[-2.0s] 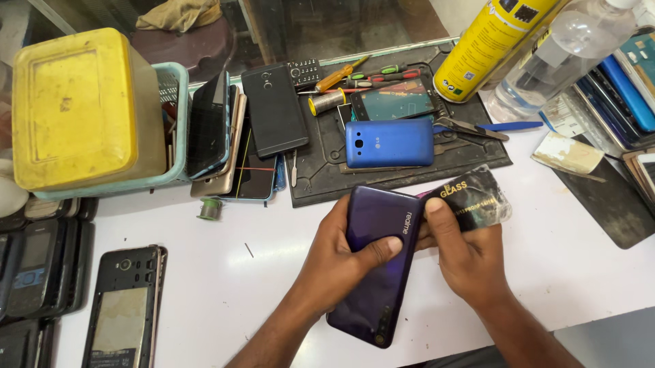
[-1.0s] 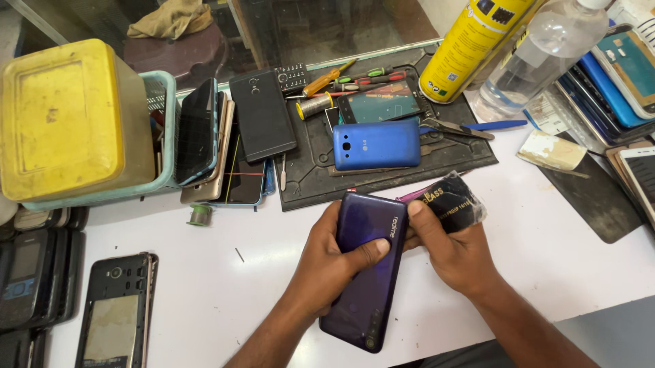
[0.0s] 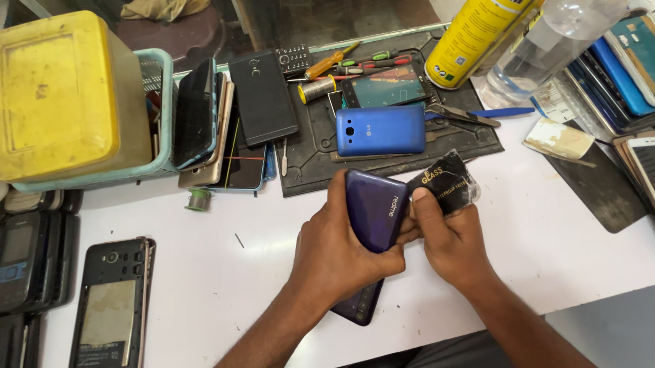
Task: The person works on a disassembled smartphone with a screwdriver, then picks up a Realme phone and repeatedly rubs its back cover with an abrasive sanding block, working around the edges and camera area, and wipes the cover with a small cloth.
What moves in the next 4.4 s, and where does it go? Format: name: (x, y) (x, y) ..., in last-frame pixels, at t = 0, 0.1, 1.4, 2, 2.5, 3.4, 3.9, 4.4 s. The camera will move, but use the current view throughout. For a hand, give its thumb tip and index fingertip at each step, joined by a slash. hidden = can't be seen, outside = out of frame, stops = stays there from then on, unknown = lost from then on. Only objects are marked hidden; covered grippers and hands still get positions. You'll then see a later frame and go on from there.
black card with gold GLASS lettering: (443, 185) (442, 185) (441, 192) (441, 195) (439, 196) (441, 199) (436, 196) (434, 206)
left hand: (394, 251)/(339, 170) (395, 253)/(340, 173) (395, 250)/(345, 178) (391, 256)/(346, 182) stops
right hand: (419, 192)/(410, 210) (418, 194)/(410, 212) (417, 197)/(401, 208) (414, 201)/(398, 209) (412, 199)/(400, 212) (413, 202)/(397, 209) (410, 200)/(395, 210) (406, 210)/(399, 220)

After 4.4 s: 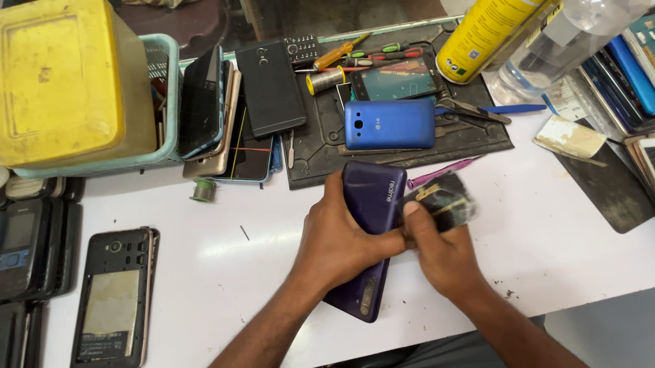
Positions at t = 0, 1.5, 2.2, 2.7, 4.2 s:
purple Realme smartphone: (366, 237) (368, 239) (372, 240) (375, 242) (367, 261)
black card with gold GLASS lettering: (440, 202) (446, 173) (443, 183) (451, 187) (433, 202)
left hand: (406, 235)/(355, 178) (400, 244)/(358, 181) (403, 247)/(355, 177) (405, 250)/(353, 157) (400, 258)/(387, 185)
right hand: (412, 206)/(404, 216) (428, 193)/(408, 214) (422, 199)/(399, 222) (424, 212)/(405, 229) (417, 228)/(403, 254)

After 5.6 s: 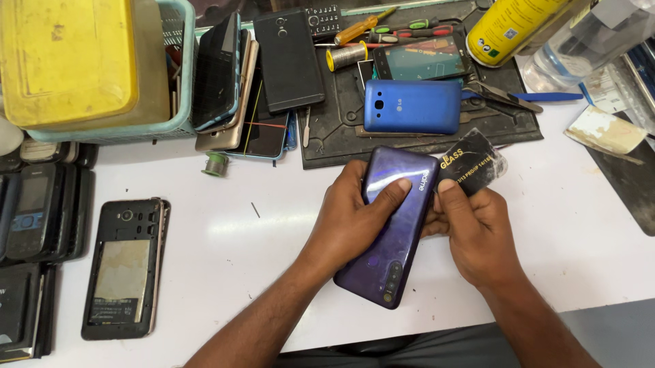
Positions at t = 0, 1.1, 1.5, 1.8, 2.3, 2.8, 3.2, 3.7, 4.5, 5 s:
purple Realme smartphone: (387, 227) (383, 238) (386, 250) (388, 257) (393, 251) (381, 168) (351, 181) (372, 210) (381, 226) (388, 213)
black card with gold GLASS lettering: (469, 165) (473, 171) (565, 157) (540, 177) (465, 159) (505, 179) (435, 242) (531, 176) (518, 151) (530, 186)
left hand: (406, 180)/(388, 180) (402, 185)/(394, 186) (406, 197)/(399, 200) (409, 204)/(407, 204) (390, 250)/(409, 204) (345, 155)/(341, 123) (332, 132)/(344, 129) (377, 173)/(382, 162) (396, 204)/(398, 178) (409, 224)/(399, 191)
right hand: (449, 186)/(424, 200) (454, 191)/(438, 211) (539, 171)/(491, 186) (515, 193)/(470, 216) (445, 173)/(423, 184) (474, 180)/(443, 214) (408, 253)/(377, 242) (487, 179)/(476, 150) (463, 169)/(447, 178) (471, 196)/(460, 190)

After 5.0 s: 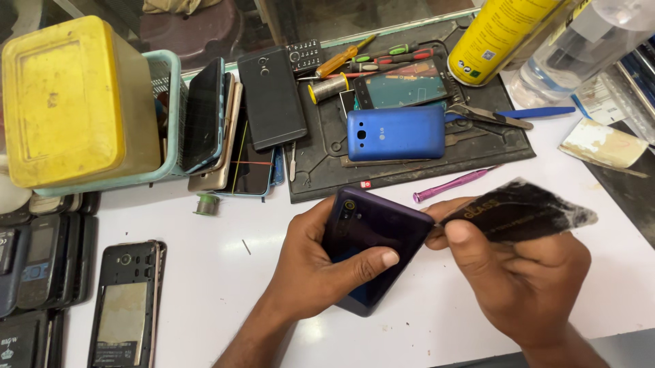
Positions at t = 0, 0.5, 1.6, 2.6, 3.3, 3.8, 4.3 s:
purple Realme smartphone: (375, 245) (384, 245) (384, 247) (357, 248) (359, 257) (355, 262) (356, 262)
black card with gold GLASS lettering: (517, 214) (499, 217) (478, 205) (465, 218) (455, 229) (446, 237) (451, 245)
left hand: (394, 258)/(386, 221) (404, 269)/(390, 241) (402, 270)/(387, 248) (394, 286)/(383, 213) (392, 295)/(389, 224) (386, 299)/(386, 228) (384, 303)/(384, 233)
right hand: (456, 225)/(447, 219) (442, 222)/(440, 215) (429, 222)/(435, 215) (442, 240)/(428, 242) (434, 251)/(422, 259) (427, 260)/(418, 272) (427, 265)/(416, 275)

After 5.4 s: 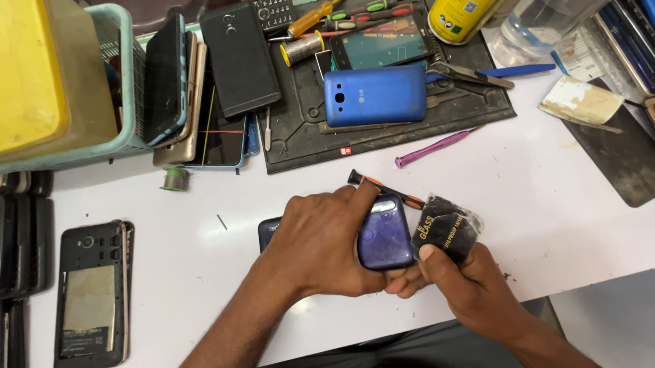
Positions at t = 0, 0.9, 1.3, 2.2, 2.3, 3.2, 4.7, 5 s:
purple Realme smartphone: (341, 235) (343, 231) (342, 231) (344, 229) (342, 230) (347, 247) (349, 235) (349, 236)
black card with gold GLASS lettering: (446, 229) (455, 241) (454, 243) (458, 256) (452, 248) (449, 212) (466, 228) (463, 227)
left hand: (389, 276)/(370, 206) (395, 274)/(371, 199) (394, 274)/(373, 197) (393, 271)/(373, 196) (394, 271)/(373, 196) (376, 286)/(373, 222) (421, 262)/(379, 201) (421, 263)/(376, 203)
right hand: (426, 249)/(401, 263) (425, 253)/(404, 264) (424, 255)/(400, 265) (421, 257)/(403, 267) (419, 255)/(404, 272) (424, 225)/(420, 251) (437, 236)/(418, 254) (434, 237)/(415, 256)

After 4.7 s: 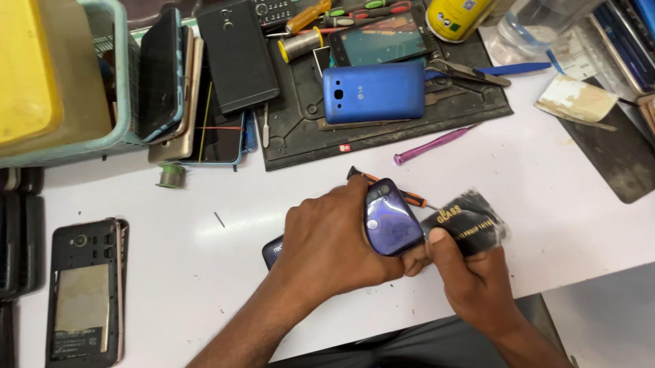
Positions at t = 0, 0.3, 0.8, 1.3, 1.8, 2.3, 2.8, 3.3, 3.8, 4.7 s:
purple Realme smartphone: (348, 232) (348, 233) (350, 234) (349, 233) (352, 255) (361, 262) (351, 249) stops
black card with gold GLASS lettering: (465, 225) (461, 224) (464, 234) (464, 236) (468, 186) (484, 173) (459, 197) (457, 212) (459, 217) (463, 235)
left hand: (421, 258)/(378, 198) (421, 260)/(375, 200) (421, 260)/(374, 203) (421, 253)/(368, 199) (401, 249)/(374, 214) (392, 201)/(398, 221) (392, 195)/(356, 218) (391, 179)/(353, 222) (391, 186)/(354, 226) (394, 185)/(356, 224)
right hand: (436, 233)/(417, 251) (433, 234)/(413, 254) (432, 235)/(418, 254) (435, 234)/(419, 251) (441, 199)/(426, 225) (461, 189)/(442, 204) (435, 212)/(413, 208) (431, 221)/(413, 211) (429, 227)/(415, 228) (434, 237)/(406, 248)

